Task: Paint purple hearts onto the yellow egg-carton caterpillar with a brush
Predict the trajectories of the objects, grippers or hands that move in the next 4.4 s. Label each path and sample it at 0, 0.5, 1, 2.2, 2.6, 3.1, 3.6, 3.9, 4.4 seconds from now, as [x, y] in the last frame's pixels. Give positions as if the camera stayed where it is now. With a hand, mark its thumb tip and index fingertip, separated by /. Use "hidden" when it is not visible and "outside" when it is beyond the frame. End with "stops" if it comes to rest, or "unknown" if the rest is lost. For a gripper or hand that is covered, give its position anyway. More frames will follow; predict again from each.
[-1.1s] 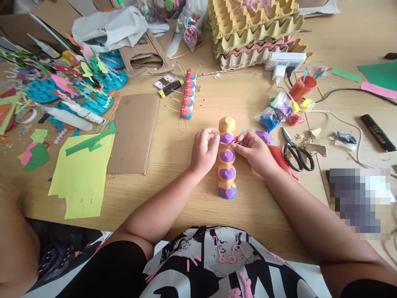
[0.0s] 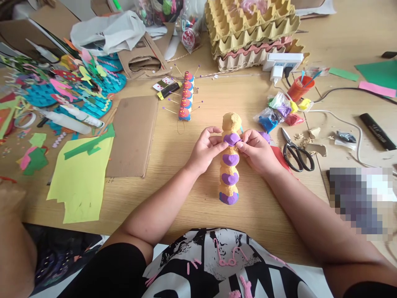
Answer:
left hand: [230, 141]/[218, 133] [228, 139]/[215, 137] [223, 135]/[218, 141] [219, 132]/[216, 141] [225, 135]/[219, 144] [227, 134]/[218, 144] [227, 133]/[218, 144] [228, 132]/[217, 143] [227, 132]/[217, 140]
right hand: [235, 143]/[245, 143] [232, 145]/[243, 145] [233, 144]/[243, 145] [237, 138]/[241, 137] [236, 142]/[237, 151] [234, 142]/[235, 147] stops

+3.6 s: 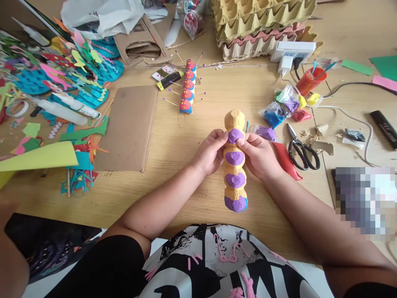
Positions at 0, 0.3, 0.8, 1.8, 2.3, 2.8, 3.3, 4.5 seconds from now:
left hand: [232, 128]/[221, 139] [233, 127]/[220, 138] [232, 127]/[220, 135] [239, 135]/[220, 135] [238, 137]/[220, 131] [240, 139]/[218, 133] [238, 136]/[217, 134] [238, 137]/[222, 127]

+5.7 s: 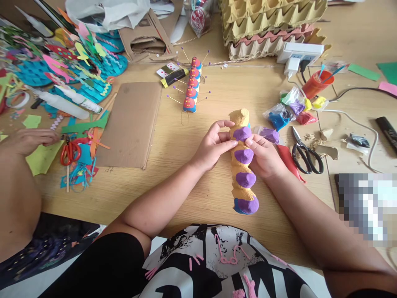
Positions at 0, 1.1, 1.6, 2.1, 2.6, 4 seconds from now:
left hand: [242, 142]/[231, 126] [240, 141]/[232, 127] [243, 138]/[232, 127] [243, 137]/[232, 126] [238, 131]/[230, 122] [236, 131]/[239, 140]
right hand: [244, 138]/[244, 143] [244, 139]/[243, 142] [245, 139]/[242, 142] [245, 138]/[243, 142] [242, 140]/[243, 141] [252, 135]/[245, 142]

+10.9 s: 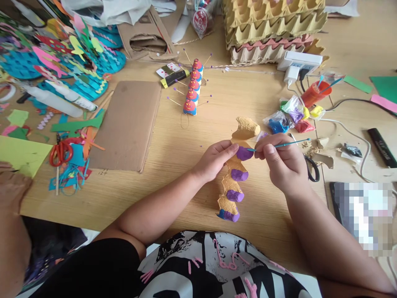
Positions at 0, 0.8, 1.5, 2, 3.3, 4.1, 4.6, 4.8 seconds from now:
left hand: [241, 141]/[242, 151] [241, 140]/[243, 151] [240, 141]/[243, 151] [241, 142]/[244, 151] [234, 134]/[241, 146] [232, 132]/[241, 148] [235, 137]/[241, 148] [236, 139]/[242, 149]
right hand: [264, 145]/[258, 155] [263, 146]/[257, 156] [264, 147]/[258, 156] [262, 149]/[256, 156] [272, 140]/[264, 145] [249, 153]/[256, 153] [245, 154]/[255, 153] [247, 153]/[259, 155]

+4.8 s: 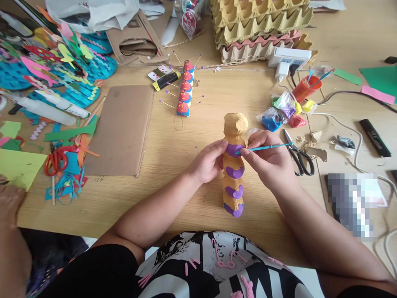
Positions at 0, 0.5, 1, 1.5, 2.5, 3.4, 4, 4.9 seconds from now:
thin blue brush tool: [264, 147] [265, 149] [265, 150] [266, 149] [263, 153] [264, 152] [273, 145] [252, 153]
right hand: [238, 151]/[251, 152] [238, 152]/[253, 153] [238, 151]/[252, 153] [242, 149]/[253, 152] [237, 154]/[251, 157] [239, 152]/[251, 154] [252, 139]/[259, 145] [230, 143]/[233, 150]

